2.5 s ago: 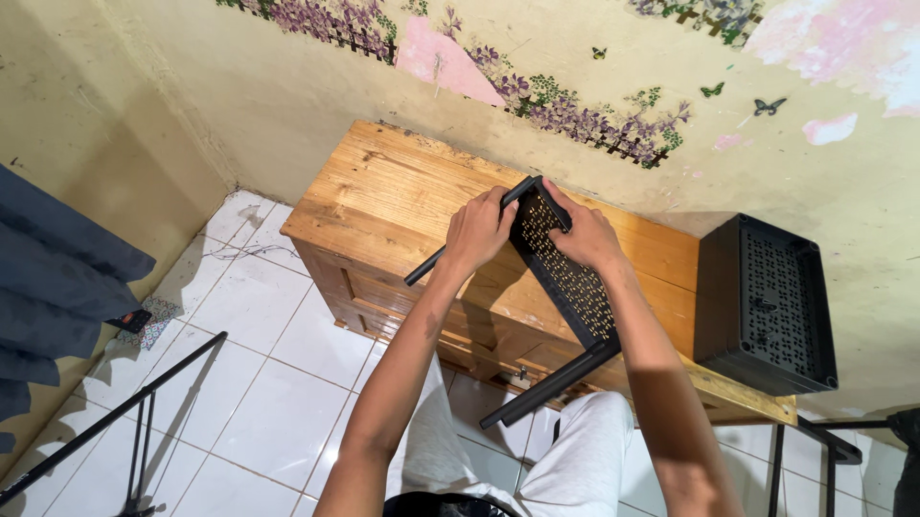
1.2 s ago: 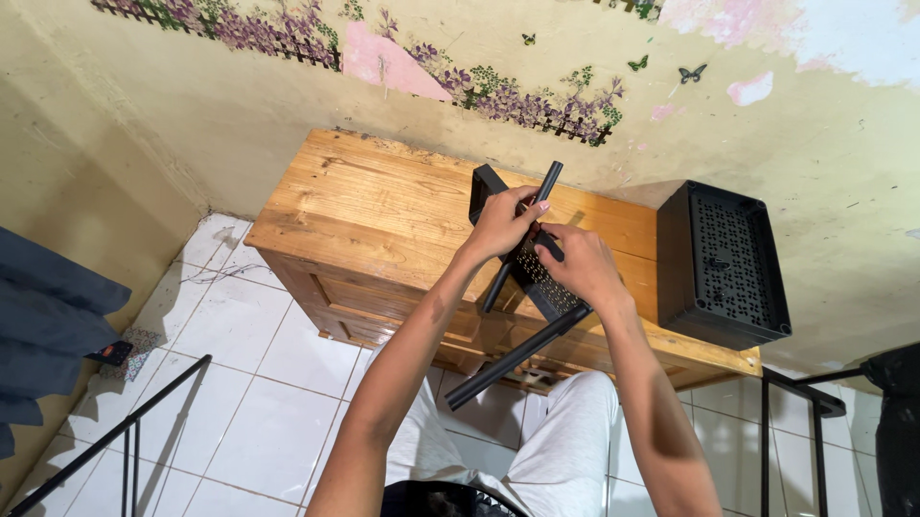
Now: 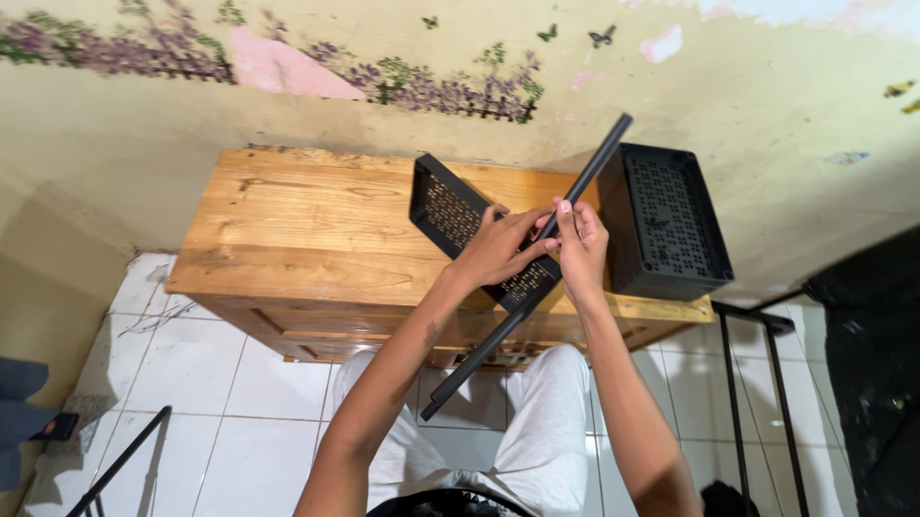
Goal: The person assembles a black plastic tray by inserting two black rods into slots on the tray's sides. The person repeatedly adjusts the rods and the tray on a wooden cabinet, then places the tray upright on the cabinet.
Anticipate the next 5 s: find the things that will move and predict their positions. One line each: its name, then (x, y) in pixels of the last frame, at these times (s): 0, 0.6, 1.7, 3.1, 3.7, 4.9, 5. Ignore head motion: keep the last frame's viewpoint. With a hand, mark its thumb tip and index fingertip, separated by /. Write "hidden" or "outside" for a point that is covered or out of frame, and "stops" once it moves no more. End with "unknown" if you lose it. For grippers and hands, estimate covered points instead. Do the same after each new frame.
black perforated plastic tray: (471, 230) (489, 225) (516, 214) (414, 241) (411, 241) stops
black rod: (578, 187) (641, 212) (650, 219) hidden hidden hidden hidden
black rod: (489, 345) (509, 333) (592, 318) (541, 289) stops
black rod: (463, 376) (481, 376) (579, 328) (519, 321) (511, 313) stops
left hand: (554, 243)/(552, 208) (573, 265)/(552, 238) (617, 228)/(590, 208) (512, 213)/(488, 206) (505, 208)/(507, 203) (504, 209)/(505, 196) (503, 209)/(505, 195)
right hand: (565, 203)/(552, 202) (639, 232)/(629, 210) (660, 246)/(671, 220) (528, 232)/(518, 227) (523, 212)/(507, 223) (525, 226)/(506, 225) (524, 225)/(506, 224)

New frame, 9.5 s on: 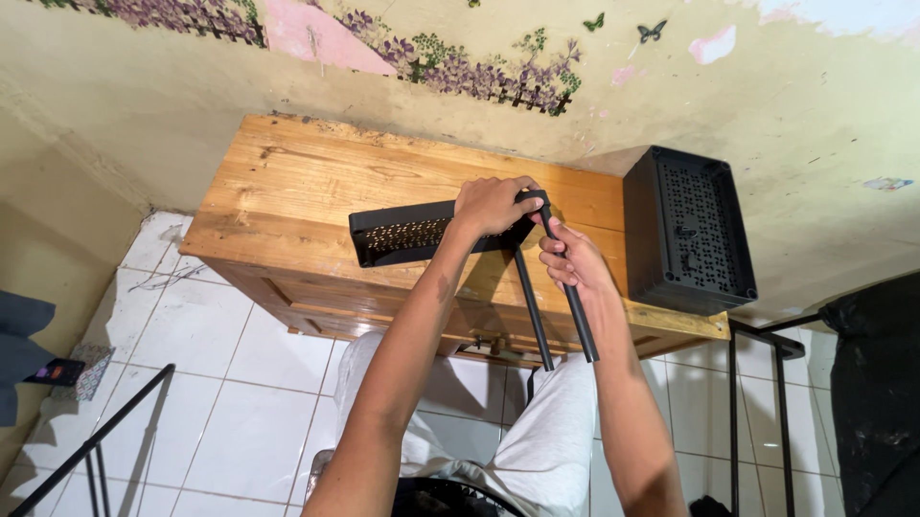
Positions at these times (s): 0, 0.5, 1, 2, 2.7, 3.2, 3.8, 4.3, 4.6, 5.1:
left hand: (539, 204)/(533, 195) (546, 204)/(539, 194) (546, 206)/(540, 188) (513, 204)/(550, 186) (522, 212)/(552, 183) (525, 209)/(545, 185) (517, 209)/(545, 184) (515, 209)/(545, 185) stops
right hand: (554, 220)/(535, 220) (550, 222)/(539, 225) (568, 228)/(538, 219) (546, 218)/(548, 223) (558, 209)/(535, 214) (549, 210)/(534, 217) (549, 213)/(527, 228) (551, 228)/(537, 220) (544, 222)/(549, 205) (553, 251)/(553, 244)

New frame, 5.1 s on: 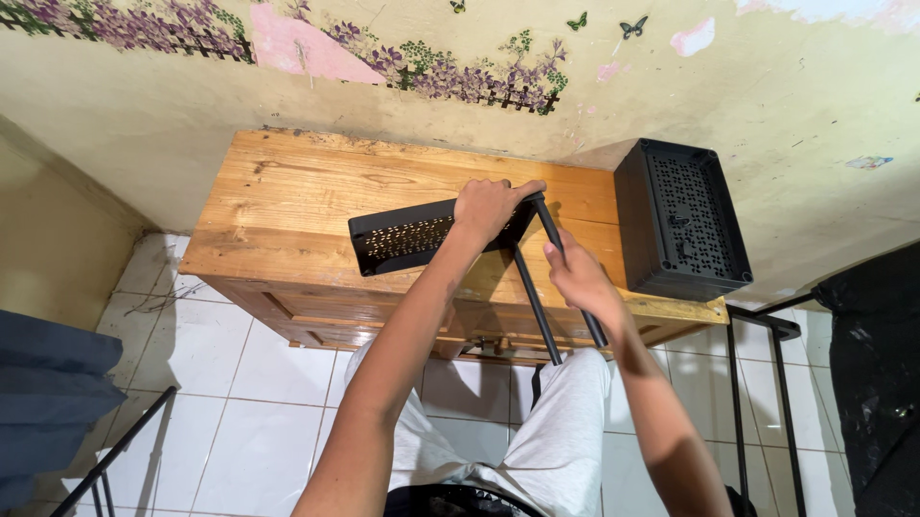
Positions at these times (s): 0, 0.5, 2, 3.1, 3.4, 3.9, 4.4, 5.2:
black perforated plastic tray: (434, 233) (434, 240) (443, 207) (475, 176) (485, 167) stops
black rod: (569, 271) (576, 266) (532, 294) (460, 266) (428, 245) (432, 251) (432, 251) (441, 248)
black rod: (536, 304) (536, 303) (519, 318) (448, 290) (430, 283) stops
left hand: (507, 200)/(540, 180) (505, 200)/(537, 177) (521, 215)/(543, 192) (497, 254)/(504, 238) (475, 243)/(480, 222) (490, 241)/(487, 229) (494, 244)/(481, 236) (506, 237)/(490, 230)
right hand: (550, 248)/(550, 241) (576, 256)/(556, 255) (541, 216)/(532, 224) (520, 205)/(529, 179) (503, 199)/(522, 163) (503, 201)/(515, 170) (503, 202)/(511, 169) (520, 199)/(527, 172)

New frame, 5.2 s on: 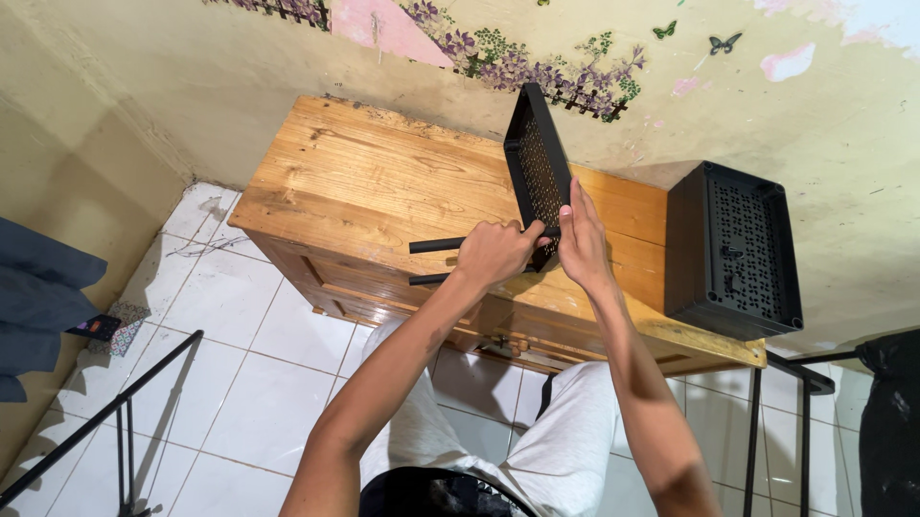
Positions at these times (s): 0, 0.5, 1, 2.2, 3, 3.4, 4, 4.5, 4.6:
black rod: (477, 241) (474, 240) (475, 246) (484, 248) (494, 251) (493, 249) (489, 239) (486, 239) (486, 246)
left hand: (546, 240)/(530, 231) (528, 237)/(522, 230) (545, 240)/(523, 236) (557, 237)/(528, 238) (554, 240)/(547, 237) (575, 236)/(552, 234) (570, 235)/(545, 231) (556, 232)/(527, 232) (561, 236)/(527, 237)
right hand: (566, 205)/(577, 178) (535, 234)/(558, 176) (550, 253)/(578, 176) (559, 242)/(587, 181) (569, 246)/(593, 189) (571, 247)/(591, 191) (566, 241)/(592, 190) stops

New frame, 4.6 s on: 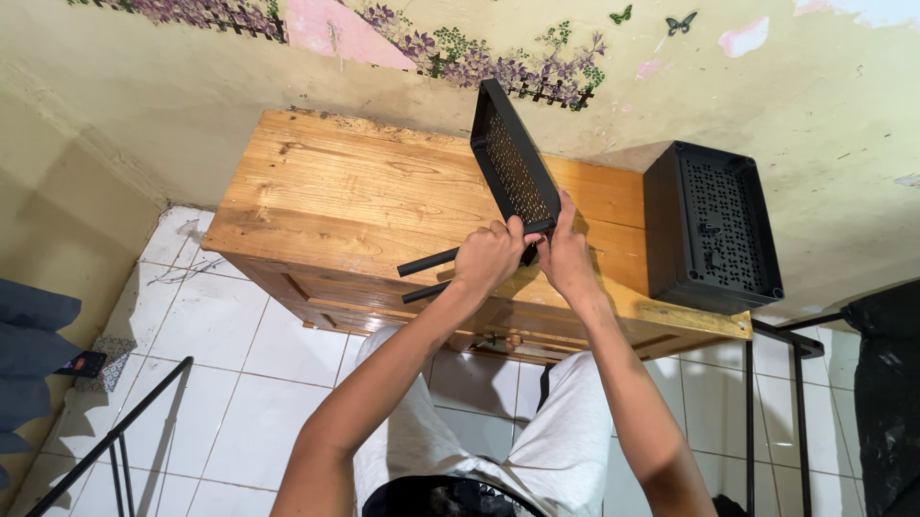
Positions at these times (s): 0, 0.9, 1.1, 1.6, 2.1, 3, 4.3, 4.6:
left hand: (537, 235)/(504, 238) (533, 239)/(507, 234) (543, 236)/(509, 245) (536, 240)/(518, 237) (528, 241)/(538, 215) (534, 233)/(538, 209) (538, 229)/(532, 209) (539, 230)/(523, 224)
right hand: (538, 235)/(566, 188) (548, 241)/(565, 191) (547, 239)/(566, 193) (544, 238)/(568, 191) (548, 238)/(570, 195) (548, 237)/(574, 194) (544, 236)/(540, 167) (547, 238)/(543, 170)

